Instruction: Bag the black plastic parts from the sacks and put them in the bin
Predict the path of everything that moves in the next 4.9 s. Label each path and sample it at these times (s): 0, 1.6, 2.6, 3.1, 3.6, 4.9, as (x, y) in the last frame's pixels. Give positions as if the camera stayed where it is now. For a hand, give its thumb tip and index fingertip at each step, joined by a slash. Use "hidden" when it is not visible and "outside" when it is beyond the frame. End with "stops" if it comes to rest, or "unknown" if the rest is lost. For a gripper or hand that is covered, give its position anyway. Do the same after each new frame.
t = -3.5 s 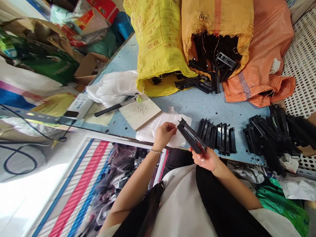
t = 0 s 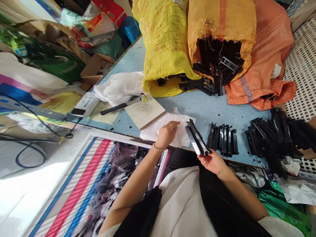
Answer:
black plastic parts: (213, 136) (207, 137) (194, 134) (148, 173) hidden hidden
black plastic parts: (224, 139) (224, 139) (224, 139) (224, 139) (220, 139) (197, 141)
clear plastic bag: (180, 128) hidden (189, 127) (152, 174) hidden hidden
left hand: (175, 127)/(181, 125) (154, 153)/(153, 157) (185, 142)/(196, 132) (149, 177)/(154, 172) (165, 152)/(162, 156) (178, 130)/(183, 130)
right hand: (202, 151)/(201, 151) (210, 145)/(211, 135) (199, 142)/(197, 143) (215, 141)/(211, 136) (220, 130)/(207, 126) (206, 150)/(205, 151)

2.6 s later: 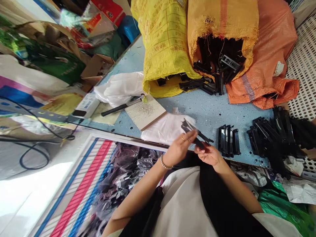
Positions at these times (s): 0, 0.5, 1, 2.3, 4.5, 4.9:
black plastic parts: (196, 135) (150, 174) hidden hidden hidden hidden
black plastic parts: (225, 140) (225, 140) (222, 139) (198, 142) hidden hidden
black plastic parts: (236, 142) (236, 142) (236, 142) (236, 142) (234, 143) (216, 139)
clear plastic bag: (190, 128) (154, 175) hidden hidden hidden hidden
left hand: (187, 142)/(197, 133) (150, 178)/(156, 173) (167, 153)/(163, 157) (179, 131)/(184, 130) unknown
right hand: (201, 143)/(198, 144) (217, 142)/(213, 136) (221, 130)/(208, 126) (208, 150)/(206, 152) (235, 149)/(236, 149) (218, 146)/(216, 145)

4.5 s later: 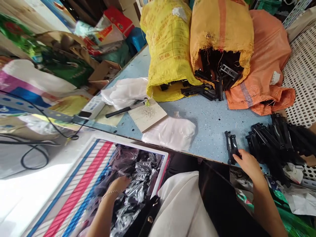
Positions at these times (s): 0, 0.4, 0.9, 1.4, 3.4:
black plastic parts: (232, 147) (215, 143) (196, 142) (193, 143) hidden
right hand: (234, 154)/(235, 154) (217, 150)/(215, 149) (201, 148)/(200, 147) (199, 149)/(196, 149) (210, 143)/(208, 141)

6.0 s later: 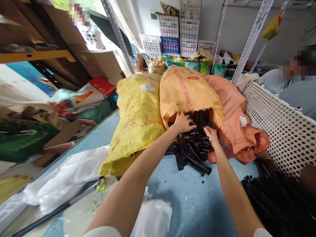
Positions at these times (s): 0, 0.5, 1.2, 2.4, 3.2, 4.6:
black plastic part: hidden hidden (184, 186) outside outside hidden
black plastic part: hidden hidden hidden (238, 201) (238, 183) outside
left hand: (197, 127)/(191, 121) (186, 163)/(186, 157) (182, 194)/(189, 181) outside/(196, 229) (189, 226)/(189, 209) (181, 230)/(179, 217)
right hand: (204, 129)/(203, 129) (211, 153)/(212, 145) (218, 182)/(216, 184) (200, 224)/(200, 233) (230, 176)/(234, 168) outside

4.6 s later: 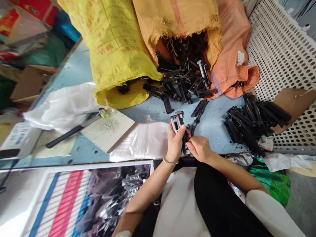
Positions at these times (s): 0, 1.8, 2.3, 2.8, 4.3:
black plastic part: (199, 109) (181, 132) (179, 139) hidden hidden
black plastic part: hidden hidden (199, 92) (187, 130) (180, 137)
right hand: (185, 144)/(189, 148) (183, 153)/(189, 150) (200, 98)/(200, 96) (193, 122)/(196, 123) (198, 92)/(206, 83)

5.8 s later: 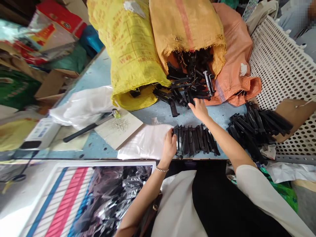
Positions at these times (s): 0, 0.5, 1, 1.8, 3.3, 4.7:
black plastic parts: hidden (179, 140) (186, 153) (172, 135) (214, 136) hidden
clear plastic bag: hidden hidden hidden (163, 147) (194, 134) hidden
left hand: (173, 134)/(171, 128) (175, 131)/(177, 127) (173, 141)/(171, 140) (161, 141)/(162, 143) (183, 132)/(187, 121) unknown
right hand: (189, 106)/(192, 103) (196, 113)/(197, 103) (196, 157)/(194, 146) (178, 142)/(176, 143) (216, 146)/(206, 143) (166, 150)/(162, 147)

